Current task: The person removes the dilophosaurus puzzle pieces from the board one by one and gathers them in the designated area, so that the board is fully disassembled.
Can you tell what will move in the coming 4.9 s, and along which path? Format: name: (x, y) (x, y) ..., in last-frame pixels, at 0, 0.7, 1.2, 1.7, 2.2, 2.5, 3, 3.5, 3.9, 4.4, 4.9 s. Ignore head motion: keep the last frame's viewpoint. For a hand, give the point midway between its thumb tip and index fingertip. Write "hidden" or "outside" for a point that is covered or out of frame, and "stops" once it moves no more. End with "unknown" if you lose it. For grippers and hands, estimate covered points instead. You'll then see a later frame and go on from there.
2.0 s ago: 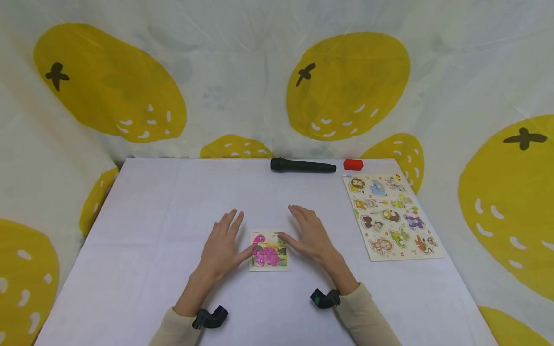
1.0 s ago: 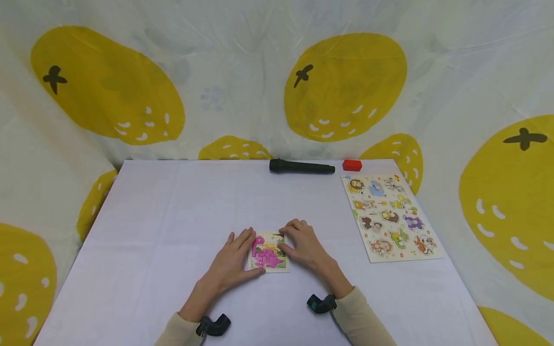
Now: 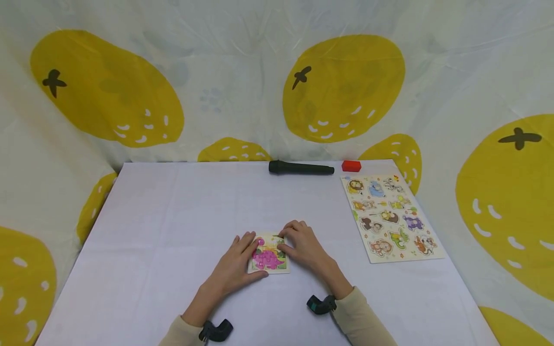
puzzle piece with dark green corner: (278, 239) (278, 239) (278, 239) (278, 239) (278, 240) (277, 240) (278, 241) (278, 240) (279, 237) (285, 217) (297, 199)
right hand: (283, 244) (285, 242) (285, 242) (285, 242) (286, 240) (286, 239) (285, 239) (284, 241) (287, 235) (293, 214) (305, 197)

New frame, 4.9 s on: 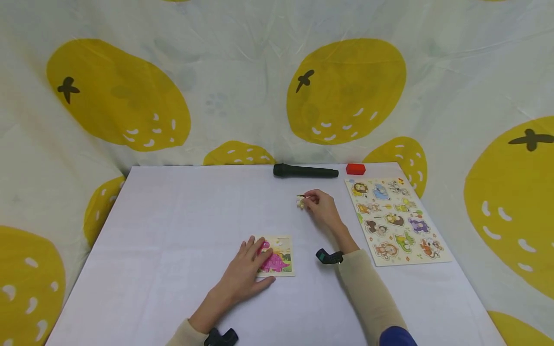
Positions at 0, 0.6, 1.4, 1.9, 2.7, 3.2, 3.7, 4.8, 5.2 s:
puzzle piece with dark green corner: (301, 201) (314, 191) stops
right hand: (309, 199) (324, 188) (327, 188) (326, 188) (310, 205) (297, 220) (290, 235) (286, 243) (284, 242)

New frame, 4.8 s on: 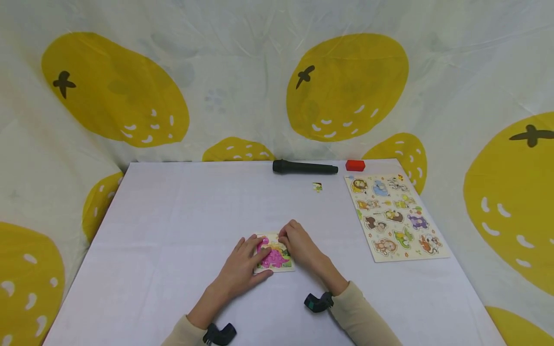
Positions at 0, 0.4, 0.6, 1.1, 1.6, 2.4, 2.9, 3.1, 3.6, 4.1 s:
cream puzzle piece with pink tab: (273, 238) (272, 239) (272, 238) (272, 237) (273, 232) (285, 215) (292, 200) (295, 196) (300, 190) (302, 190)
right hand: (285, 240) (284, 239) (281, 238) (280, 238) (283, 231) (295, 212) (303, 198) (307, 193) (313, 187) (311, 189)

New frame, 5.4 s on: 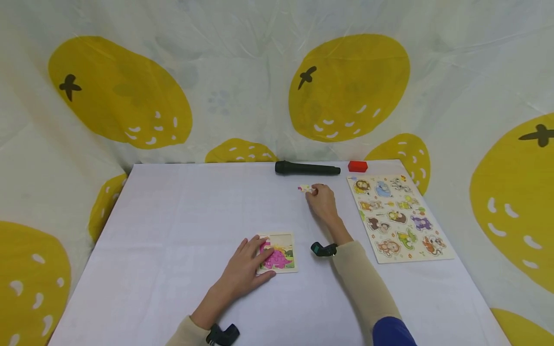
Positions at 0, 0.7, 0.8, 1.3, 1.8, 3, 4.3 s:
right hand: (315, 190) (310, 201) (308, 204) (295, 220) (282, 233) (274, 246) (272, 244)

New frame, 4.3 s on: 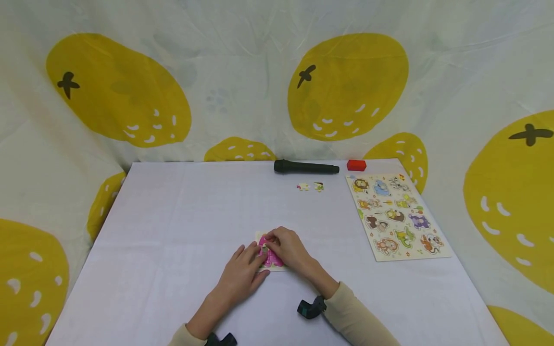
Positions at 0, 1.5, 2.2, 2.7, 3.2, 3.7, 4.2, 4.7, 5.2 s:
puzzle piece with pink dinosaur head: (263, 239) (283, 200) (287, 193) (288, 192) (288, 189) stops
right hand: (271, 242) (289, 202) (295, 195) (294, 195) (295, 191) (293, 190) (294, 189) (296, 193) (295, 205)

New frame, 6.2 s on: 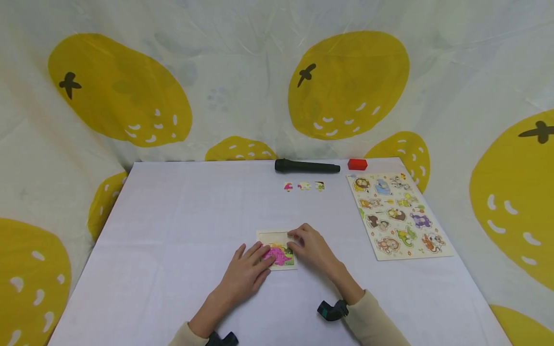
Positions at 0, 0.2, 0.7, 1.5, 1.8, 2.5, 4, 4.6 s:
green and orange puzzle piece: (287, 250) (287, 250) (287, 250) (286, 248) (286, 247) (286, 247) (304, 207) (318, 198)
right hand: (293, 241) (293, 248) (293, 250) (293, 248) (294, 247) (294, 245) (315, 205) (329, 196)

